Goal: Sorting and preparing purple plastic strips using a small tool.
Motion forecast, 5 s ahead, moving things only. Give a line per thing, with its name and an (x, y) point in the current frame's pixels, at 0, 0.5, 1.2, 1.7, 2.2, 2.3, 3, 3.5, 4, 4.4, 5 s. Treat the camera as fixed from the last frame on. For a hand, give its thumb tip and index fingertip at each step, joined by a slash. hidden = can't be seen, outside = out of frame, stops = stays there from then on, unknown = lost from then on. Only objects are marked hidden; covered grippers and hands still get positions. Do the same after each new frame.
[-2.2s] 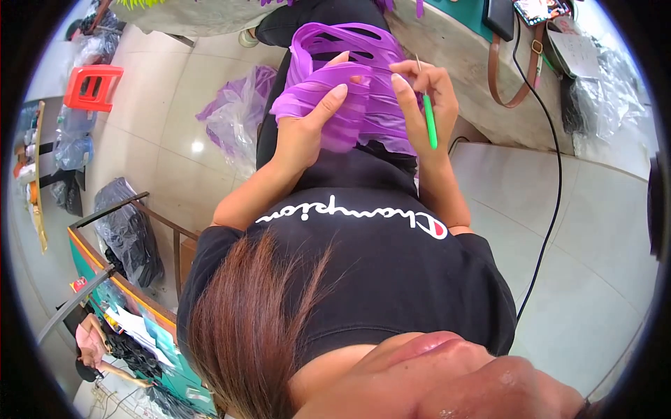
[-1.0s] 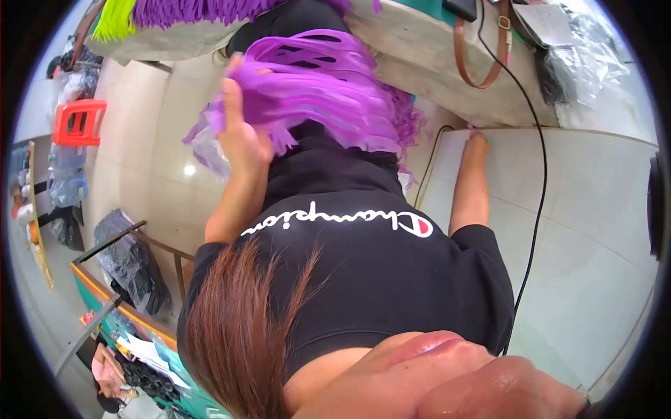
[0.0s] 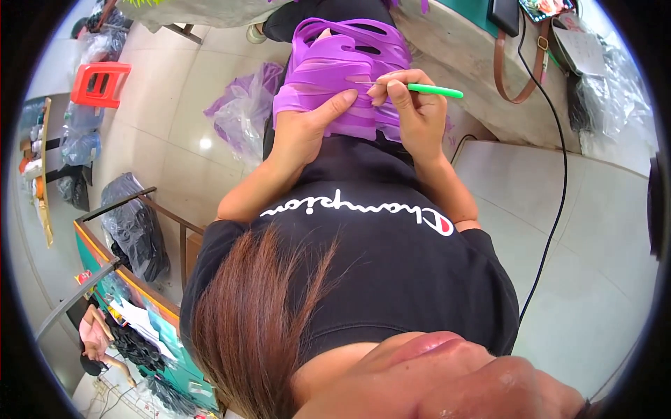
purple molded plastic strap sheet: (341, 73) (346, 74) (338, 71) (345, 74) (352, 77) (360, 72) (341, 71) (342, 71) (345, 70) (344, 71) (350, 72)
green-handled pick tool: (428, 90) (436, 74) (389, 107) hidden hidden hidden (433, 99) (427, 105) (442, 88) (438, 86) (441, 69)
left hand: (356, 93)/(329, 42) (364, 100)/(328, 40) (347, 84)/(354, 71) (311, 62)/(318, 43) (322, 82)/(310, 53) (338, 89)/(331, 58) (367, 103)/(363, 85) (368, 103)/(361, 80) (367, 105)/(363, 83) (362, 100)/(364, 87) (366, 117)/(363, 87)
right hand: (392, 83)/(383, 80) (404, 65)/(399, 66) (371, 82)/(375, 70) (487, 89)/(483, 92) (456, 121)/(453, 125) (463, 122)/(462, 125) (396, 95)/(394, 93) (389, 84)/(394, 84) (403, 87)/(400, 87) (399, 87)/(395, 86) (405, 67)/(403, 66)

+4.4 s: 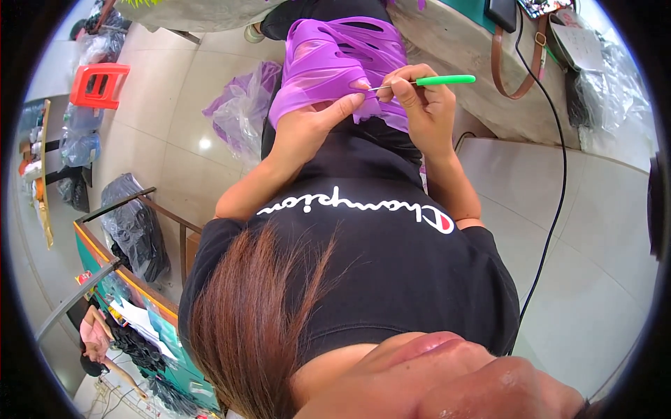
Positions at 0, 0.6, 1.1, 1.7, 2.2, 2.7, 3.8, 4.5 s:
purple molded plastic strap sheet: (341, 67) (347, 68) (347, 72) (346, 70) (349, 62) (336, 69) (326, 68) (332, 67)
green-handled pick tool: (435, 81) (438, 64) (467, 110) (403, 110) (512, 134) (488, 123) (398, 118) (421, 105)
left hand: (359, 95)/(360, 82) (363, 113)/(360, 83) (360, 104)/(350, 75) (371, 110)/(374, 94) (322, 84)/(324, 64) (326, 98)/(330, 82) (289, 88)/(295, 78) (311, 92)/(310, 77)
right hand: (395, 82)/(392, 81) (402, 62)/(400, 62) (434, 87)/(421, 95) (378, 78)/(381, 80) (501, 110)/(499, 111) (475, 107)/(471, 107) (376, 114)/(397, 108) (408, 94)/(423, 96)

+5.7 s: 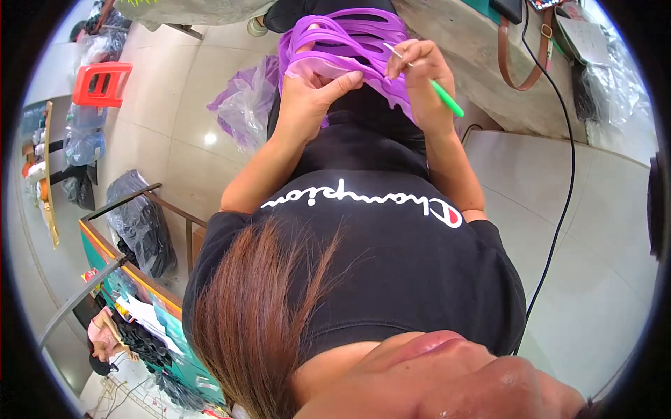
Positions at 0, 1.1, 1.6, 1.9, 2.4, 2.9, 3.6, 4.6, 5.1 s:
purple molded plastic strap sheet: (346, 50) (345, 49) (347, 49) (349, 48) (354, 54) (359, 55) (365, 56) (346, 61) (347, 61)
green-handled pick tool: (438, 90) (426, 70) (424, 75) (416, 85) (465, 51) (529, 83) (420, 103) (440, 72) (436, 74)
left hand: (361, 75)/(359, 73) (355, 72)/(331, 42) (357, 72)/(331, 41) (359, 76)/(333, 44) (368, 97)/(331, 38) (376, 103)/(343, 36) (358, 77)/(337, 35) (373, 86)/(376, 70) (372, 84)/(374, 68)
right hand: (415, 64)/(403, 61) (395, 65)/(385, 63) (392, 65)/(385, 64) (380, 73)/(377, 70) (440, 33)/(433, 33) (521, 67)/(514, 62) (402, 90)/(407, 84) (409, 69)/(390, 69) (400, 71)/(392, 74)

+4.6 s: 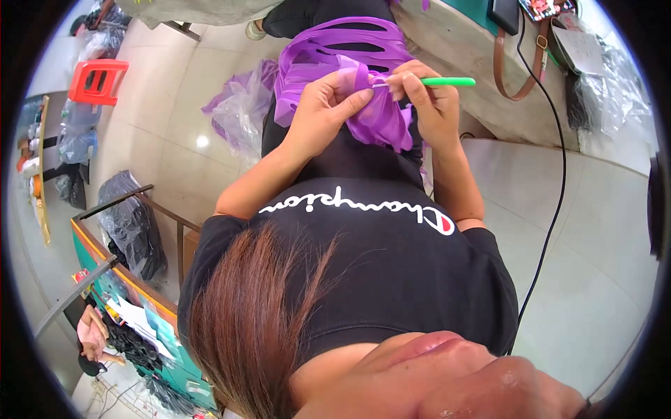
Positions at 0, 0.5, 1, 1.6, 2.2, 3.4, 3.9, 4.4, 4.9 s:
purple molded plastic strap sheet: (346, 68) (347, 68) (349, 71) (352, 70) (355, 75) (356, 86) (330, 85) (300, 89) (396, 68)
green-handled pick tool: (438, 82) (434, 84) (448, 70) (480, 85) (429, 108) (431, 106) (494, 102) (310, 33) (461, 43)
left hand: (371, 94)/(375, 78) (371, 92)/(373, 76) (371, 95)/(369, 77) (371, 99)/(368, 78) (376, 102)/(374, 64) (304, 78)/(295, 61) (258, 67)/(264, 43) (236, 53)/(242, 30) (315, 37)/(370, 52)
right hand: (408, 79)/(390, 78) (399, 80)/(391, 82) (419, 68)/(404, 75) (454, 53)/(469, 66) (410, 101)/(425, 98) (418, 92)/(423, 103) (483, 81)/(490, 94) (283, 51)/(298, 25) (396, 12)/(442, 21)

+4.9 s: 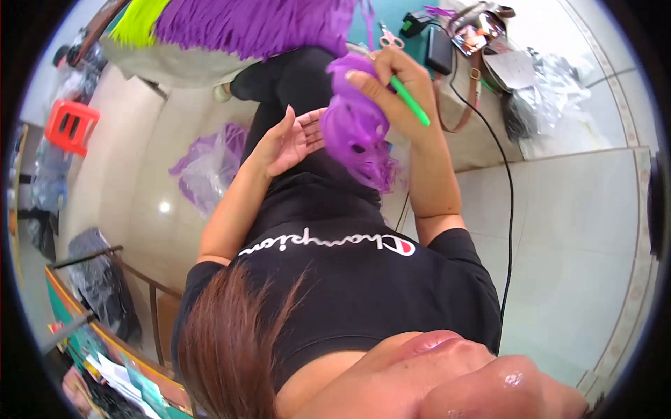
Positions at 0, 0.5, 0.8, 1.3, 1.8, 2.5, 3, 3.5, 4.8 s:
purple molded plastic strap sheet: (356, 124) (401, 118) (397, 110) (380, 118) (378, 127) (398, 122) (353, 141) (355, 146) (349, 149)
green-handled pick tool: (405, 96) (466, 113) (440, 111) (444, 118) (418, 122) (492, 168) (400, 129) (405, 133) (416, 134)
left hand: (287, 100)/(331, 111) (392, 114)/(395, 96) (405, 105)/(403, 78) (379, 106)/(362, 64) (379, 143)/(371, 86) (339, 110)/(362, 106) (326, 121)/(343, 112) (344, 130)/(347, 122) (356, 134)/(349, 120)
right hand: (355, 77)/(390, 81) (438, 83)/(454, 97) (441, 87)/(406, 91) (424, 99)/(433, 106) (411, 115)/(372, 100) (462, 132)/(483, 151) (364, 112)/(396, 120) (371, 120)/(397, 124) (381, 128)/(385, 125)

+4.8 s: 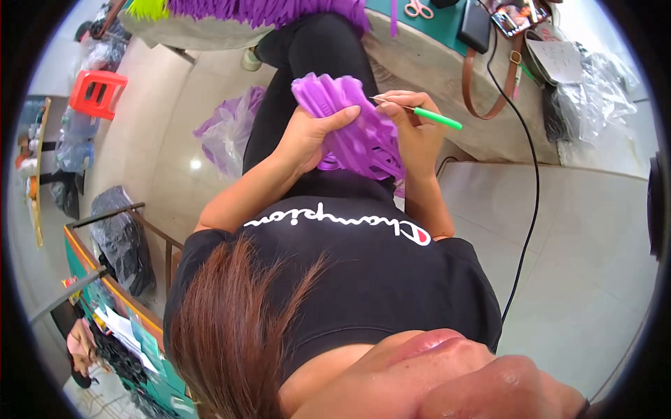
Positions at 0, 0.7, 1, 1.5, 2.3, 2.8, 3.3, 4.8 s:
purple molded plastic strap sheet: (348, 126) (339, 122) (351, 123) (351, 127) (336, 120) (352, 127) (345, 128) (335, 121)
green-handled pick tool: (428, 114) (417, 117) (439, 111) (466, 53) (385, 140) (401, 124) (530, 187) (419, 125)
single purple plastic strap: hidden hidden hidden hidden hidden hidden (470, 156) (402, 134)
left hand: (355, 109)/(352, 93) (350, 104)/(348, 96) (360, 118)/(358, 111) (363, 136)/(362, 130) (345, 98)/(344, 98) (354, 114)/(352, 94) (322, 90)/(304, 64) (347, 112)/(309, 55)
right hand: (385, 104)/(391, 100) (379, 105)/(382, 106) (409, 80)/(411, 79) (441, 46)/(437, 47) (366, 118)/(368, 112) (361, 107)/(391, 112) (528, 179)/(521, 175) (426, 92)/(384, 135)

